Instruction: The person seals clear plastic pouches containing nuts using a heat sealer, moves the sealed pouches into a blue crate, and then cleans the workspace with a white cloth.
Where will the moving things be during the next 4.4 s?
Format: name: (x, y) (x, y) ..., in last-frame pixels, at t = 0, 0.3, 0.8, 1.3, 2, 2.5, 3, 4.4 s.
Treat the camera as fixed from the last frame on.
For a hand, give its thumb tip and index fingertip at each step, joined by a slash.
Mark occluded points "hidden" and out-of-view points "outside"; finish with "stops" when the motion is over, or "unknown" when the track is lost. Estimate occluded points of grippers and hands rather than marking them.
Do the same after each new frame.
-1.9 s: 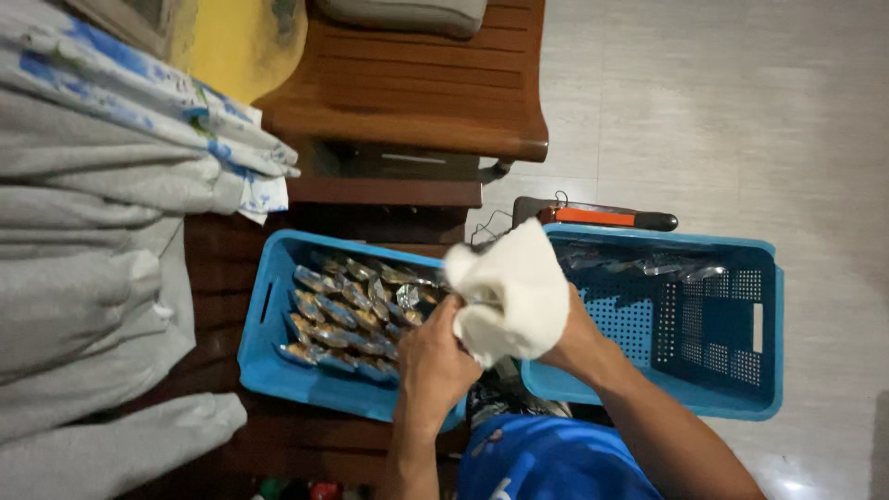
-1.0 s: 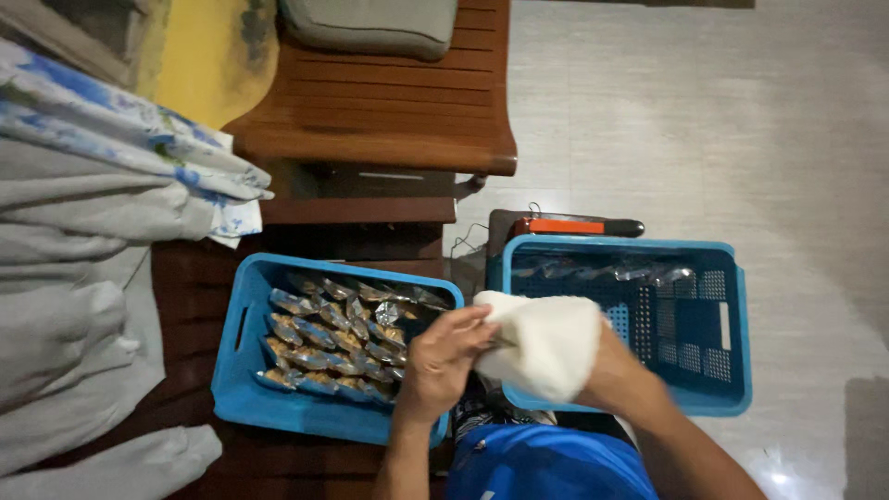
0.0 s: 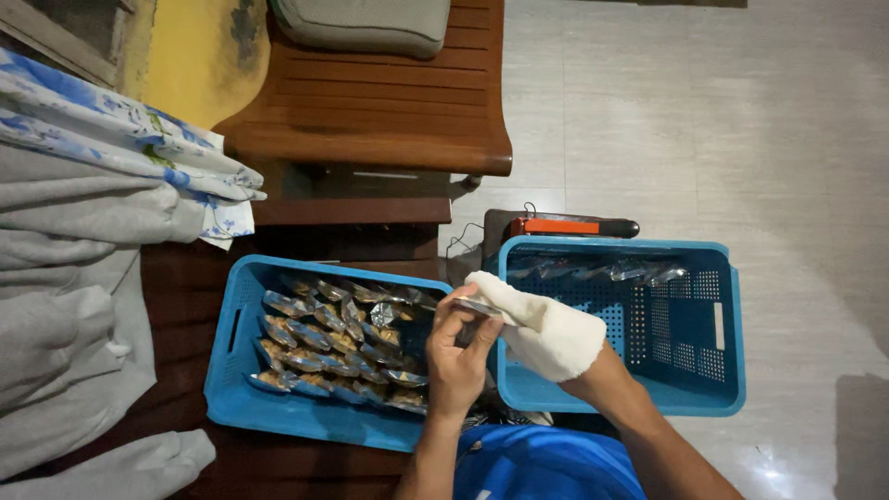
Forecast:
white cloth: (549, 333) (533, 323) (535, 334) (535, 335) (546, 312) (615, 319) (571, 297) (460, 325)
clear plastic pouch of nuts: (481, 311) (473, 307) (477, 314) (473, 316) (508, 317) (529, 312) (504, 297) (523, 289)
left hand: (500, 320)/(493, 310) (482, 318)/(476, 312) (485, 326)/(480, 320) (480, 326)/(480, 318) (509, 327)/(512, 330) (515, 322)/(527, 321) (501, 296)/(501, 294) (443, 323)/(438, 328)
right hand: (504, 332)/(493, 307) (502, 335)/(492, 309) (500, 350)/(496, 323) (497, 349)/(495, 327) (526, 332)/(526, 318) (592, 331)/(585, 315) (547, 322)/(522, 281) (424, 378)/(401, 321)

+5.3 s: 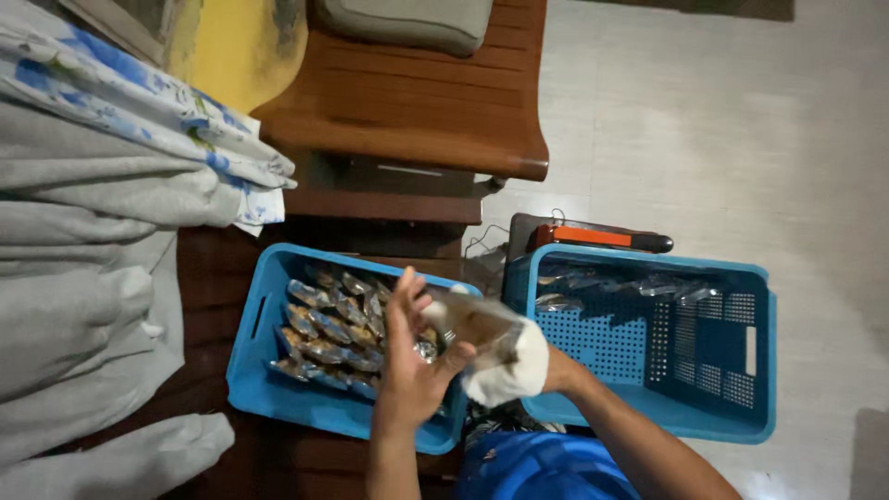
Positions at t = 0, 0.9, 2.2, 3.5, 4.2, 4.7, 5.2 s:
white cloth: (511, 367) (522, 333) (531, 325) (714, 324) (627, 304) (500, 326) (492, 331)
clear plastic pouch of nuts: (472, 328) (447, 337) (489, 330) (560, 302) (571, 308) (583, 314) (583, 314)
left hand: (455, 343)/(422, 283) (479, 347)/(444, 312) (499, 331)/(502, 304) (542, 302)/(543, 306) (504, 289)/(504, 285) (399, 329)/(400, 310) (399, 329)/(397, 320)
right hand: (470, 387)/(466, 371) (487, 347)/(492, 309) (516, 338)/(517, 305) (699, 316)/(683, 305) (591, 318)/(568, 285) (473, 339)/(451, 303) (458, 348)/(436, 289)

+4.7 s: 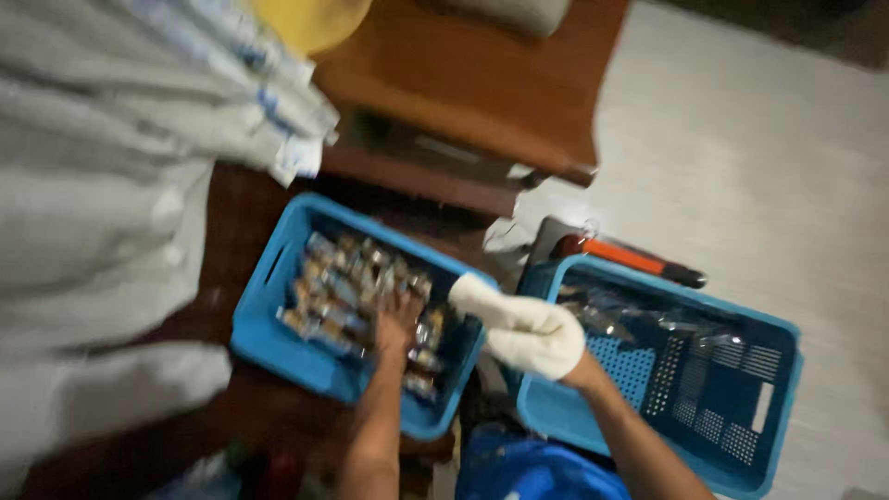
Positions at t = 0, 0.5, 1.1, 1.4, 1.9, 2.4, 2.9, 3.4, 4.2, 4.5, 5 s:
white cloth: (528, 333) (520, 337) (473, 325) (499, 328) (498, 403) (505, 358) (542, 370) (524, 360) (527, 351) (525, 349) (522, 346)
clear plastic pouch of nuts: hidden (414, 294) (436, 343) (458, 361) (467, 388) (446, 390) (468, 370) (461, 343) (467, 335) (459, 326) (462, 329)
left hand: (414, 313)/(417, 295) (414, 314)/(413, 304) (435, 361)/(434, 371) (447, 381)/(449, 394) (468, 419)/(463, 336) (477, 381)/(449, 353) (450, 357)/(457, 348) (442, 332)/(435, 316) (444, 321)/(448, 309) (443, 322)/(429, 303) (463, 330)/(464, 315)
right hand: (498, 341)/(482, 301) (482, 347)/(469, 284) (459, 328)/(460, 273) (456, 334)/(462, 282) (457, 432)/(447, 368) (484, 403)/(474, 363) (510, 382)/(507, 354) (498, 381)/(501, 342) (511, 375)/(508, 340) stops

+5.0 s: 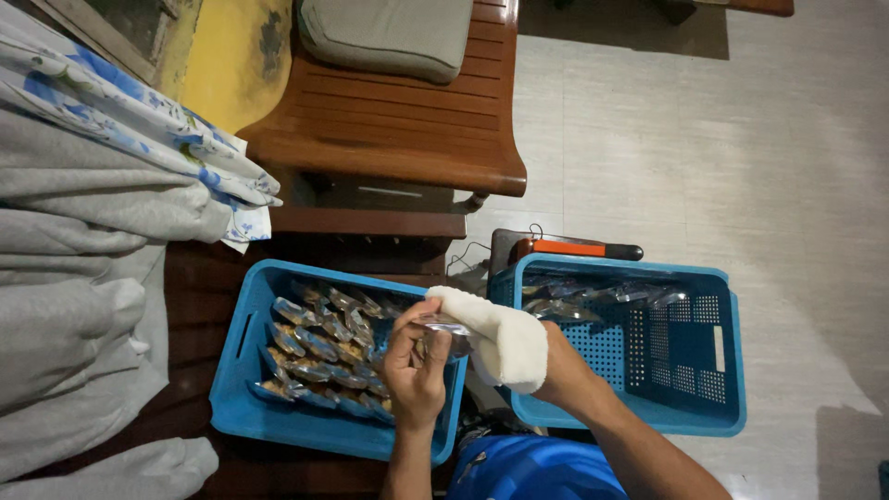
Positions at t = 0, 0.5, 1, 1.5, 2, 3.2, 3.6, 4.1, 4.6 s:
white cloth: (503, 340) (490, 346) (485, 346) (508, 357) (516, 366) (484, 352) (475, 344) (568, 338) (718, 319)
clear plastic pouch of nuts: (444, 336) (447, 341) (441, 347) (471, 349) (485, 356) (442, 347) (439, 348) (495, 355) (604, 322)
left hand: (445, 334)/(443, 322) (450, 344)/(453, 327) (438, 348)/(435, 332) (466, 351)/(460, 352) (472, 354)/(470, 358) (444, 348)/(449, 341) (434, 354)/(433, 357) (454, 356)/(460, 343) (578, 328)/(578, 328)
right hand: (495, 367)/(484, 336) (450, 335)/(447, 314) (475, 375)/(469, 350) (497, 380)/(481, 346) (488, 390)/(476, 350) (462, 358)/(455, 335) (468, 367)/(453, 339) (549, 346)/(540, 323) (706, 325)/(684, 306)

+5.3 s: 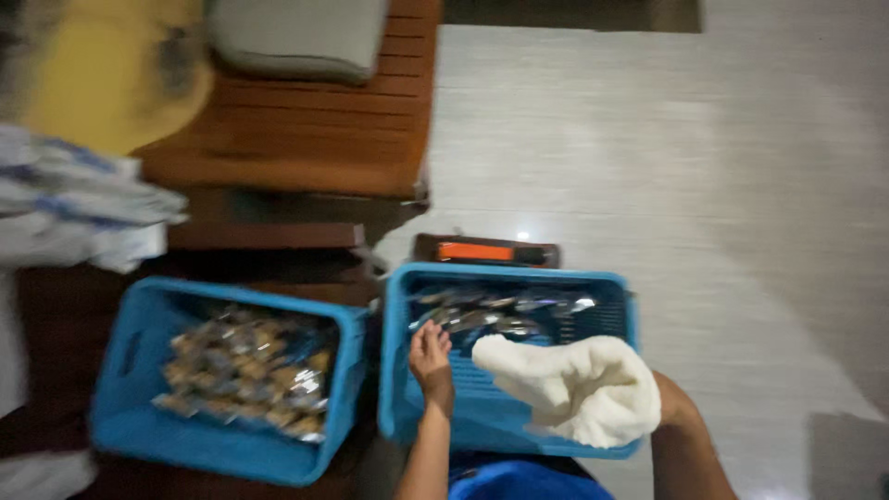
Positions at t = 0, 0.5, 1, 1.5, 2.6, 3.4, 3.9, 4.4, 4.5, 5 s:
white cloth: (581, 386) (369, 385) (299, 368) (288, 365) (322, 393) (311, 355) (322, 354) (364, 350) (363, 351) (321, 351)
clear plastic pouch of nuts: hidden hidden (310, 357) (216, 340) (206, 364) (193, 363) (197, 353) (243, 333) (245, 334) (233, 341)
left hand: (431, 330)/(436, 326) (337, 350)/(338, 345) (316, 346)/(312, 345) (285, 370)/(282, 372) (242, 398)/(270, 330) (302, 399)/(276, 330) (251, 361)/(247, 327) (277, 341)/(282, 325) (280, 341)/(285, 324) (289, 354)/(295, 335)
right hand: (596, 397)/(573, 391) (351, 428)/(330, 392) (284, 392)/(272, 371) (268, 396)/(246, 324) (287, 416)/(273, 360) (295, 388)/(296, 344) (295, 356)/(279, 317) (343, 364)/(347, 333) (342, 366)/(343, 333) (285, 342)/(287, 321)

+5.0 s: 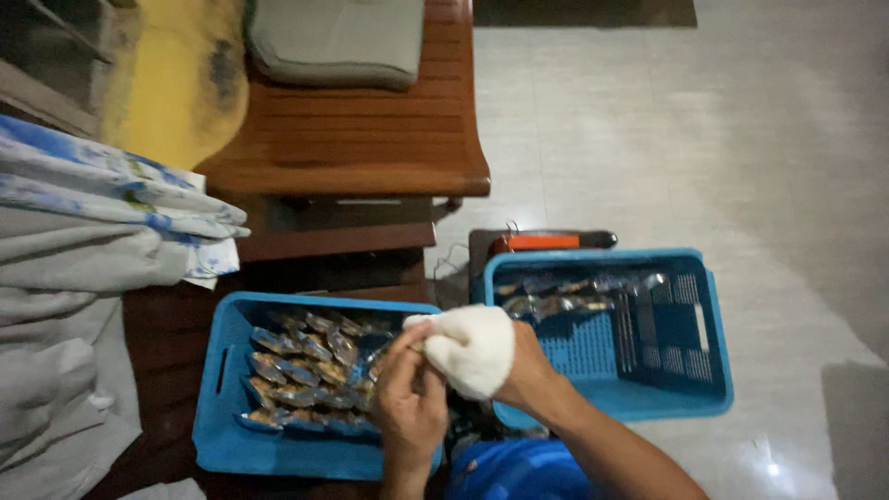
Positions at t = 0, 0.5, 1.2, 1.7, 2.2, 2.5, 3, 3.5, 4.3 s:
white cloth: (469, 350) (505, 334) (747, 322) (801, 328) (714, 309) (581, 314) (474, 334) (415, 353) (411, 321)
clear plastic pouch of nuts: (420, 344) (459, 326) (626, 332) (633, 286) (601, 301) stops
clear plastic pouch of nuts: hidden hidden hidden hidden hidden hidden (379, 404) (359, 339) (381, 361)
left hand: (434, 358)/(433, 340) (450, 341)/(447, 342) (595, 329)/(595, 329) (604, 292)/(606, 293) (572, 291)/(570, 290) (443, 323)/(440, 321) (388, 400)/(382, 397) (369, 363)/(366, 370) (381, 402)/(375, 409)
right hand: (433, 346)/(427, 326) (482, 337)/(470, 320) (759, 306)/(740, 282) (797, 317)/(771, 295) (723, 308)/(691, 281) (587, 328)/(552, 299) (467, 366)/(439, 339) (400, 394)/(384, 343) (382, 375)/(373, 315)

